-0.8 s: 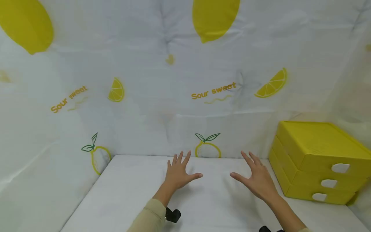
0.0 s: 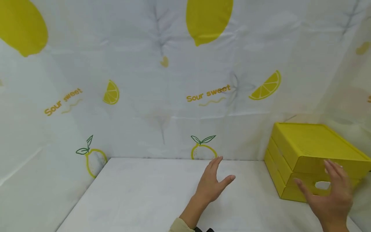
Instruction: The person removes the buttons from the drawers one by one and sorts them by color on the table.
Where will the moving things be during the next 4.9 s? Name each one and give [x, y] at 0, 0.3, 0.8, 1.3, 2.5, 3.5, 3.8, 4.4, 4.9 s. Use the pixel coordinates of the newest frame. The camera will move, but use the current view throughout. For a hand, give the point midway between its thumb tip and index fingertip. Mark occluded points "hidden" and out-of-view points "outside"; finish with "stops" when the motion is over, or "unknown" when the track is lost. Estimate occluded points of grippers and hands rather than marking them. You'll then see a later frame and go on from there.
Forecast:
yellow three-drawer cabinet: [313, 161] [313, 161] [313, 161] [312, 163] [301, 166] [264, 165] [249, 164] [219, 163] [200, 162]
yellow drawer with white handle: [330, 166] [330, 166] [330, 166] [327, 167] [305, 169] [266, 167] [251, 166] [221, 164] [203, 162]
left hand: [233, 167] [246, 169] [265, 173] [295, 176] [269, 168] [238, 170] [225, 170] [198, 169] [183, 168]
right hand: [317, 172] [351, 174] [355, 186] [349, 188] [321, 187] [282, 185] [269, 182] [243, 176] [225, 173]

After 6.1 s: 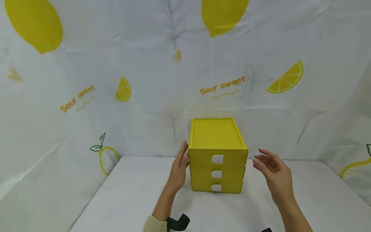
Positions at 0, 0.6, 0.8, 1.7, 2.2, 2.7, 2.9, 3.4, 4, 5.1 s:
yellow drawer with white handle: [218, 157] [218, 157] [218, 157] [217, 159] [218, 162] [219, 165] [220, 167] [220, 172] [220, 175] [220, 176]
left hand: [190, 148] [199, 139] [200, 140] [199, 141] [198, 141] [198, 141] [198, 141] [199, 142] [199, 142] [197, 146]
right hand: [260, 157] [239, 160] [231, 161] [224, 163] [225, 168] [228, 175] [229, 178] [230, 190] [231, 198] [232, 168]

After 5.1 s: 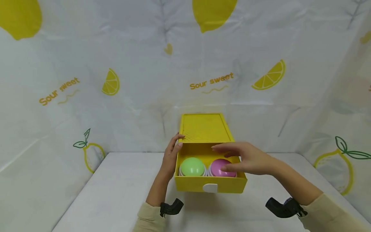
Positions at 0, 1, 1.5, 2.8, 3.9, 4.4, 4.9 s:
pink button with white base: [222, 169] [222, 169] [222, 165] [258, 144] [249, 159] [249, 167] [247, 170]
right hand: [222, 160] [219, 168] [222, 167] [266, 136] [256, 150] [254, 160] [252, 163]

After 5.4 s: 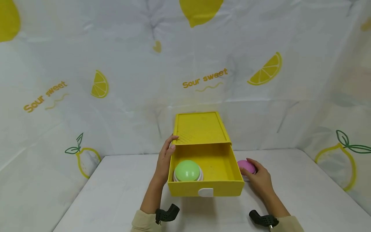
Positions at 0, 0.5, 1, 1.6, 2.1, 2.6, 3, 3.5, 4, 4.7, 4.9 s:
pink button with white base: [246, 169] [246, 170] [245, 167] [242, 160] [240, 155] stops
right hand: [250, 164] [254, 169] [252, 167] [249, 160] [246, 154] [247, 154] [248, 153] [253, 138] [245, 135] [219, 146] [208, 148]

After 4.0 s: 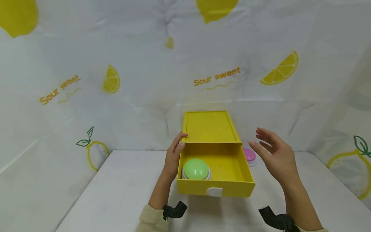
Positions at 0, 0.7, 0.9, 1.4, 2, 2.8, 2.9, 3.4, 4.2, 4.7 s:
green button with white base: [196, 170] [196, 170] [196, 170] [196, 170] [196, 170] [195, 170] [196, 170] [195, 169] [199, 166] [224, 151]
right hand: [257, 136] [230, 146] [219, 148] [204, 152] [199, 160] [197, 165] [197, 165] [195, 171] [197, 162] [229, 142]

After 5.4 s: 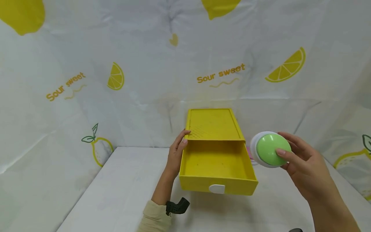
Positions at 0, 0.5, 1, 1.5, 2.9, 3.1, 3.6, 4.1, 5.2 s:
green button with white base: [270, 150] [282, 150] [274, 159] [267, 169] [264, 174] [263, 174] [260, 171] [259, 169] [261, 174]
right hand: [282, 144] [294, 144] [281, 152] [277, 162] [269, 170] [268, 169] [266, 169] [265, 168] [256, 150]

